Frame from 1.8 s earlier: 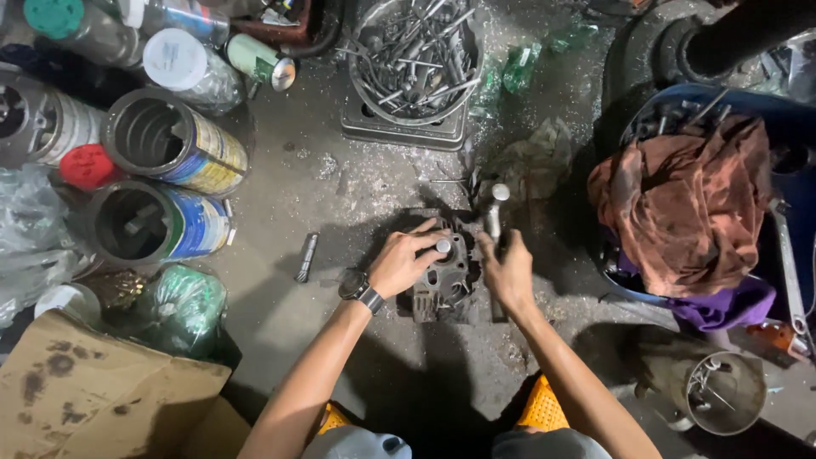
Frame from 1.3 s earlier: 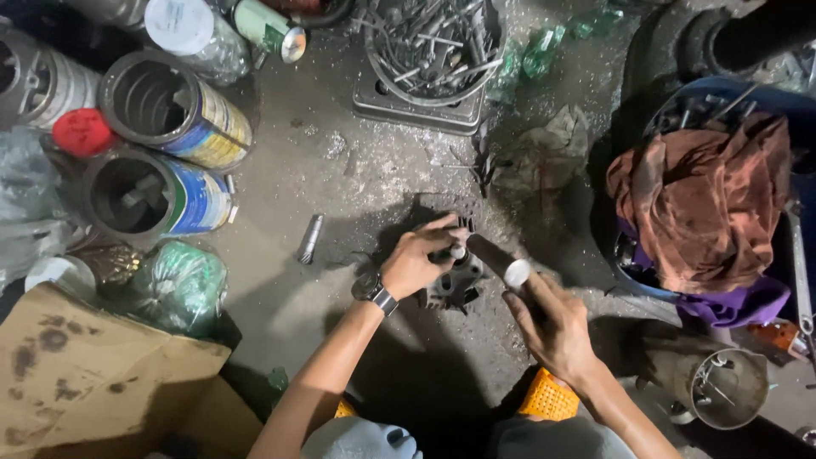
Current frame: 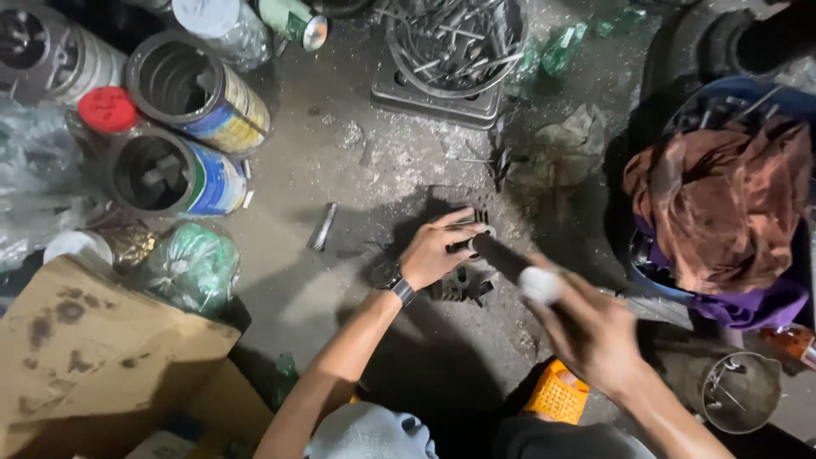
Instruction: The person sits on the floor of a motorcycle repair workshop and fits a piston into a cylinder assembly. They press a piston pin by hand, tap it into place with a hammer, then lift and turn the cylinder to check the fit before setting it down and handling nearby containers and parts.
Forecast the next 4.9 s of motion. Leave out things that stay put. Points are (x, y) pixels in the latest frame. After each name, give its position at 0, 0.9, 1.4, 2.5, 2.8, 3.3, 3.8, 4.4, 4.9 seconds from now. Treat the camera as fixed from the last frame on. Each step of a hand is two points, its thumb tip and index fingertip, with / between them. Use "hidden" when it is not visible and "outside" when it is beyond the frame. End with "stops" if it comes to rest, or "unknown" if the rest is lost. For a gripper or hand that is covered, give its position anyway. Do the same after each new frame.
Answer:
finned metal cylinder head: (459, 261) (463, 257) (464, 258) (468, 266) (471, 261) (466, 277) (354, 210) (352, 258) (396, 258)
metal-handled hammer: (525, 277) (540, 290) (542, 284) (546, 238) (550, 261) stops
short steel punch: (464, 244) (467, 238) (473, 238) (423, 199) (405, 211) (380, 228) stops
left hand: (469, 249)/(482, 228) (469, 246)/(483, 228) (473, 246)/(485, 223) (439, 209)/(438, 198) (397, 220)/(370, 203) (449, 275)/(431, 242) (315, 216)/(332, 201) (314, 255)/(303, 209) (345, 240)/(316, 173)
right hand: (541, 312)/(537, 278) (542, 317)/(550, 275) (543, 299)/(558, 263) (541, 259)/(545, 242) (496, 260)/(505, 243) (495, 270)/(487, 279) (465, 233)/(470, 219) (428, 238)/(427, 217) (410, 348)/(516, 236)

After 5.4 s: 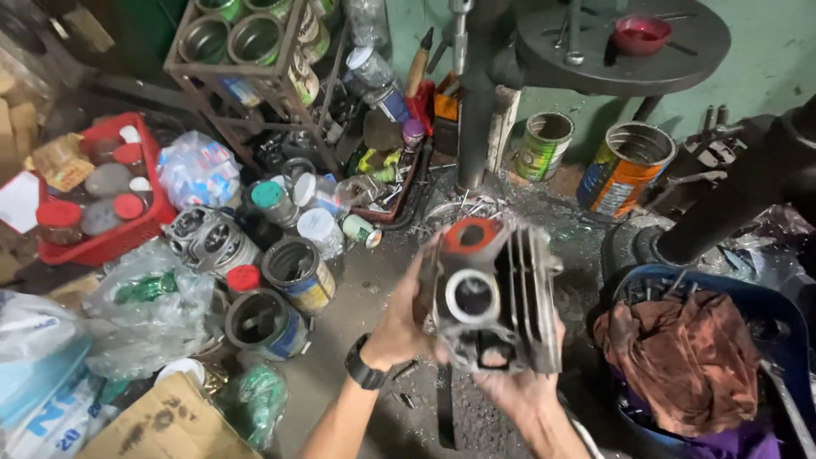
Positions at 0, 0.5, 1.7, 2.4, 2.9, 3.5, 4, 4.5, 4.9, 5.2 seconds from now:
finned metal cylinder head: (488, 296) (414, 296) (517, 405) (512, 373) stops
small metal pin: hidden hidden hidden (438, 405) (438, 405) (438, 405) (509, 428) (478, 393) hidden hidden
left hand: (448, 352)/(425, 226) (374, 345)/(347, 255) (500, 402)/(483, 388) (427, 389)/(422, 385) (435, 404)/(431, 399) (433, 417)/(439, 408) (503, 439)/(503, 427) (477, 402)/(472, 390) (442, 362)/(433, 347) (411, 365)/(403, 355)
right hand: (546, 308)/(501, 303) (477, 305)/(407, 353) (527, 420)/(536, 407) outside/(561, 450) outside/(543, 441) outside (521, 452)/(515, 440) outside outside (494, 433)/(495, 427)

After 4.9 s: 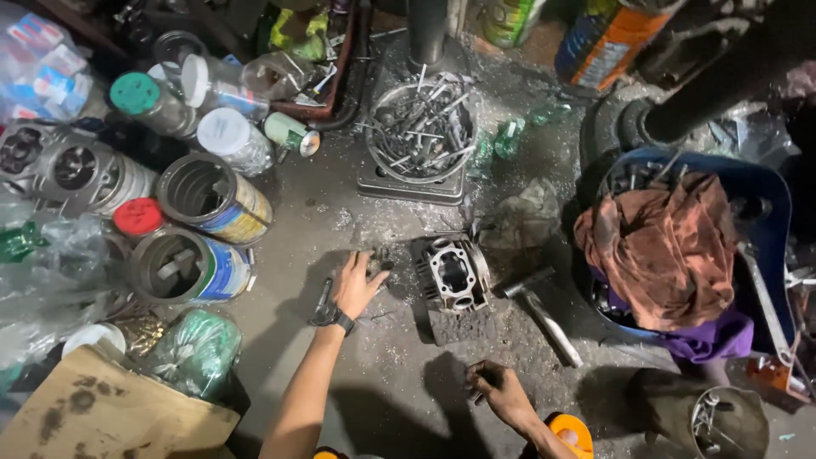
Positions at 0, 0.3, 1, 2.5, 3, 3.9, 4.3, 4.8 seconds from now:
clear plastic jar: (166, 113) (166, 113) (166, 113) (166, 113) (166, 113) (166, 113) (166, 113) (138, 76)
teal jar lid: (134, 93) (134, 93) (134, 93) (134, 93) (134, 93) (134, 93) (134, 93) (74, 47)
left hand: (382, 272)/(370, 257) (347, 280)/(336, 270) (266, 234)/(262, 226) (252, 163)/(251, 158) (306, 209)/(308, 205) (190, 208)/(188, 203) (125, 123)/(74, 108) (63, 42)/(25, 20)
right hand: (470, 377)/(467, 378) (442, 341)/(442, 333) (354, 166)/(362, 164) (348, 110)/(356, 106) (265, 38)/(268, 26) (305, 173)/(310, 168) (308, 166)/(314, 160) (294, 118)/(297, 113)

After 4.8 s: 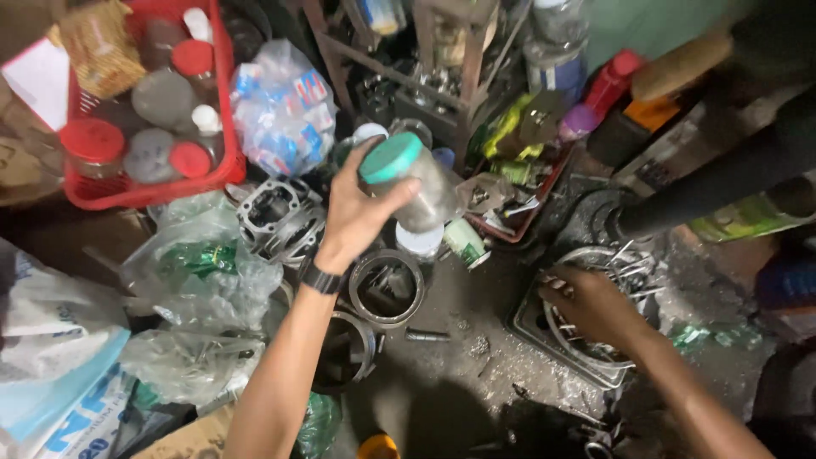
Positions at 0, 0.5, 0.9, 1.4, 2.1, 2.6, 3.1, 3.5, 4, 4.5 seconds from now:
clear plastic jar: (416, 189) (524, 256) (576, 306) (570, 337) (547, 337) (531, 329) (572, 372) (578, 375) (574, 363) (579, 374)
teal jar lid: (390, 158) (523, 203) (610, 301) (622, 350) (681, 410) (664, 403) (672, 386) (716, 392) (705, 387) (694, 390)
small clear plastic bag: hidden hidden hidden hidden (565, 345) (584, 371) (586, 389) (589, 380) (590, 368) (629, 363)
left hand: (414, 185)/(381, 139) (518, 271)/(519, 184) (612, 357)/(596, 243) (581, 378)/(585, 301) (559, 354)/(563, 303) (546, 329)/(534, 293) (595, 377)/(587, 334) (604, 416)/(591, 337) (584, 407)/(583, 329) (601, 416)/(596, 333)
right hand: (543, 293)/(541, 281) (580, 304)/(568, 277) (650, 328)/(619, 286) (613, 397)/(633, 329) (674, 400)/(680, 362) (611, 431)/(620, 408) (622, 418)/(629, 391) (656, 386)/(663, 346) (653, 388)/(646, 376) (687, 349)/(663, 323)

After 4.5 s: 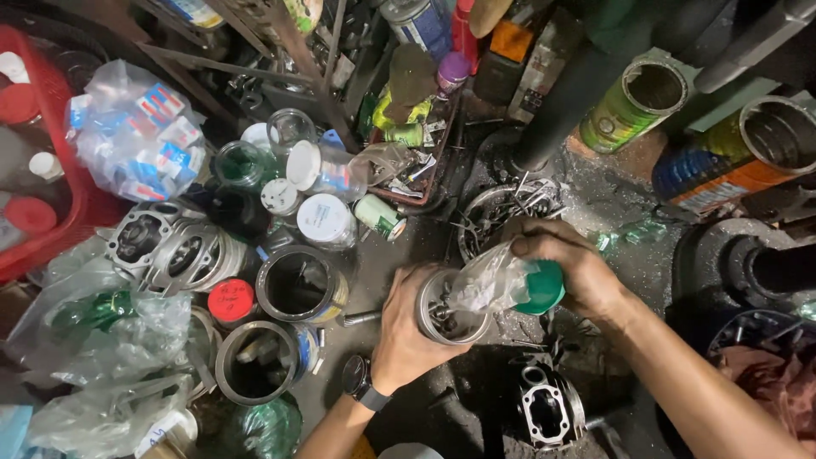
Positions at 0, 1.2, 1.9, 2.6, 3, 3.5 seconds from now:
clear plastic jar: (449, 307) (473, 298) (463, 323) (273, 210) (252, 193) (263, 192)
teal jar lid: (538, 286) (493, 283) (489, 315) (274, 190) (248, 181) (255, 179)
left hand: (474, 337)/(439, 267) (485, 320)/(465, 278) (471, 353)/(457, 290) (312, 221)/(254, 179) (275, 187)/(223, 167) (286, 194)/(234, 165)
right hand: (525, 252)/(509, 236) (494, 302)/(489, 250) (502, 346)/(496, 280) (482, 356)/(473, 284) (519, 353)/(497, 276) (464, 334)/(453, 307)

